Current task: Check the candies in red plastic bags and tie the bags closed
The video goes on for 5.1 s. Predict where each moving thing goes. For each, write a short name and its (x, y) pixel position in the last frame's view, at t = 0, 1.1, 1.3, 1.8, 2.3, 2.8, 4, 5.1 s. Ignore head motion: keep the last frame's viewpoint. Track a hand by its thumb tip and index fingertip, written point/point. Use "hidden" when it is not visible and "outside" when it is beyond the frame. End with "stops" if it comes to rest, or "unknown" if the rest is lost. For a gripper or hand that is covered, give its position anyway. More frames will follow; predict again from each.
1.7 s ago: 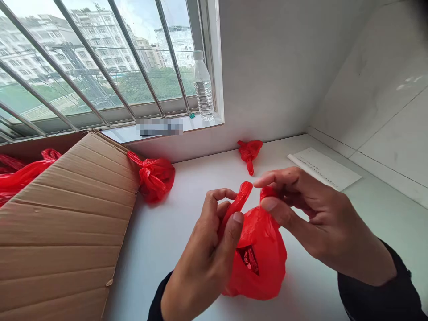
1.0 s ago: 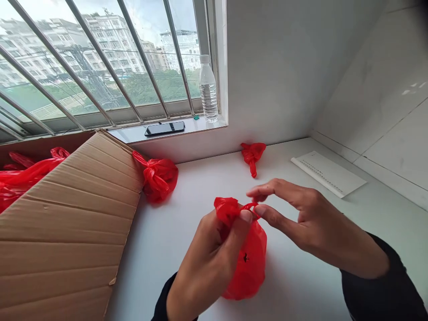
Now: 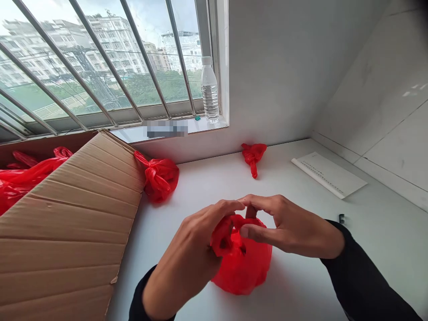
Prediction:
red plastic candy bag: (243, 259) (241, 253) (241, 252) (234, 244) (230, 243) (225, 239) (209, 234) (187, 169)
left hand: (221, 236)/(248, 216) (225, 220)/(241, 221) (222, 220)/(240, 220) (222, 213)/(219, 213) (219, 214)/(214, 216) (206, 210)/(196, 222) (193, 195)/(178, 190) (197, 177)/(191, 166)
right hand: (242, 235)/(231, 218) (237, 224)/(228, 209) (238, 222)/(223, 223) (237, 208)/(240, 216) (238, 212)/(249, 215) (241, 208)/(254, 213) (240, 254)/(250, 254) (238, 209)/(232, 206)

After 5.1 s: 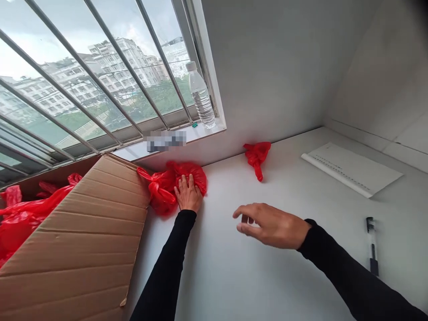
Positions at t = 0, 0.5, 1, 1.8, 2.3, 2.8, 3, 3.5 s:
red plastic candy bag: (257, 156) (257, 156) (248, 192) (233, 207) (234, 213) (230, 214) (232, 215) (231, 219)
left hand: (201, 185)/(194, 175) (208, 188)/(206, 176) (221, 200)/(222, 193) (218, 208)/(219, 209) (222, 205)/(223, 210) (213, 203)/(215, 210) (218, 206)/(221, 194) (213, 200)/(215, 205)
right hand: (240, 224)/(235, 218) (255, 182)/(255, 175) (236, 221)/(232, 221) (252, 199)/(245, 199) (255, 198)/(251, 200) (250, 200)/(248, 202) (250, 201)/(248, 203) (250, 205)/(244, 197)

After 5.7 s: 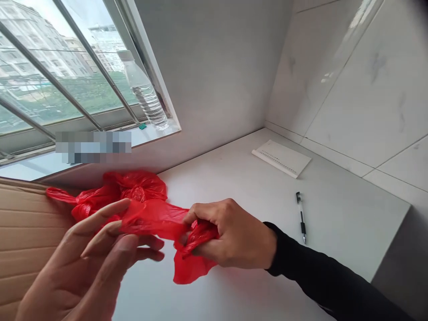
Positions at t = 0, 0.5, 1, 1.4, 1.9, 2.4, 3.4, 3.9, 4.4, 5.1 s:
red plastic candy bag: (187, 243) (208, 244) (209, 252) (209, 248) (194, 253) (195, 260) (213, 277) (213, 285) (196, 319) (187, 275)
right hand: (190, 254)/(181, 243) (197, 231)/(186, 201) (194, 242)/(190, 216) (204, 225)/(200, 217) (241, 160)/(233, 187) (242, 181)/(245, 199) (196, 273)/(184, 266) (186, 285)/(180, 264) (198, 269)/(193, 256) (204, 245)/(204, 253)

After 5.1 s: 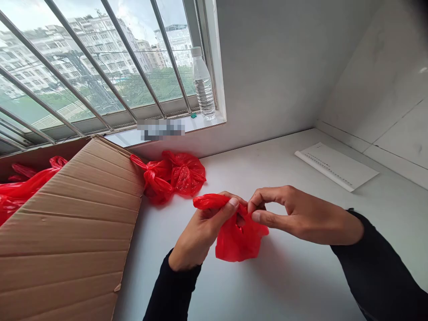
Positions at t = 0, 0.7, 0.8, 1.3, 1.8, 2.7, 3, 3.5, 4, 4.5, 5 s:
red plastic candy bag: (237, 235) (242, 226) (244, 230) (239, 225) (234, 223) (230, 223) (229, 219) (228, 221) (225, 223) (222, 221) (220, 221)
left hand: (239, 200)/(247, 212) (240, 217)/(239, 205) (236, 213)/(239, 201) (228, 207)/(241, 196) (227, 204)/(236, 186) (215, 189)/(225, 191) (213, 188)/(220, 195) (211, 186)/(211, 202) (208, 185)/(210, 199) (205, 184)/(208, 198) (200, 182)/(206, 193)
right hand: (254, 216)/(251, 223) (245, 215)/(237, 211) (242, 216)/(234, 205) (239, 205)/(233, 205) (244, 198)/(247, 212) (247, 206)/(248, 220) (247, 210)/(251, 226) (248, 216)/(252, 230) (246, 220)/(256, 233) (246, 225)/(255, 237) (246, 230)/(249, 244)

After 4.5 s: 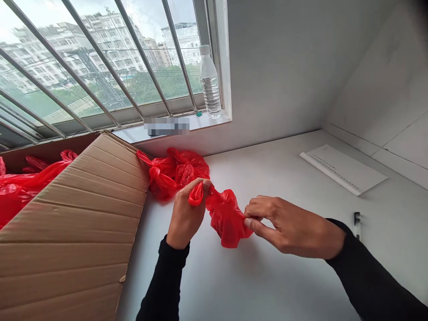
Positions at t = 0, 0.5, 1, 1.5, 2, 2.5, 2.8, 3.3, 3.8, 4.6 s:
red plastic candy bag: (227, 218) (226, 218) (222, 219) (218, 227) (228, 228) (235, 202) (219, 172) (222, 171) stops
left hand: (210, 181)/(212, 195) (206, 179)/(210, 190) (204, 180)/(202, 196) (211, 184)/(211, 199) (226, 212)/(214, 192) (220, 186)/(217, 171) (215, 158)/(209, 152) (220, 167)/(214, 160) (178, 163)/(168, 158) (219, 169)/(211, 167)
right hand: (250, 223)/(259, 236) (250, 228)/(252, 242) (249, 234)/(253, 249) (244, 244)/(252, 254) (242, 250)/(253, 255) (244, 233)/(253, 242) (244, 231)/(244, 237) (244, 228)/(246, 235) (246, 228)/(245, 235) (245, 230)/(242, 234)

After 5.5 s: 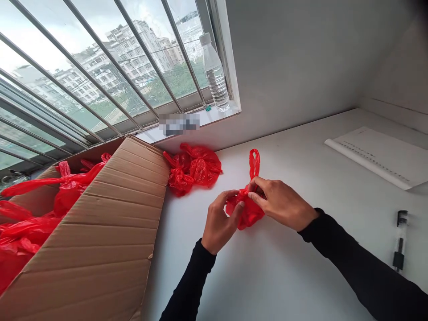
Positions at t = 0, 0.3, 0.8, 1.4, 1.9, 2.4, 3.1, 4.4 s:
red plastic candy bag: (247, 206) (240, 213) (237, 213) (232, 215) (228, 216) (221, 224) (206, 234) (223, 222)
left hand: (243, 202)/(243, 195) (224, 200)/(225, 205) (237, 206)/(239, 202) (229, 203)/(220, 192) (195, 201)/(193, 194) (188, 210)/(207, 218) (179, 194)/(187, 192) (232, 195)/(230, 222)
right hand: (252, 193)/(253, 198) (257, 194)/(257, 198) (248, 199)/(247, 195) (249, 196)/(248, 189) (262, 190)/(265, 192) (247, 194)/(249, 195) (246, 181)/(248, 199) (239, 192)/(239, 180)

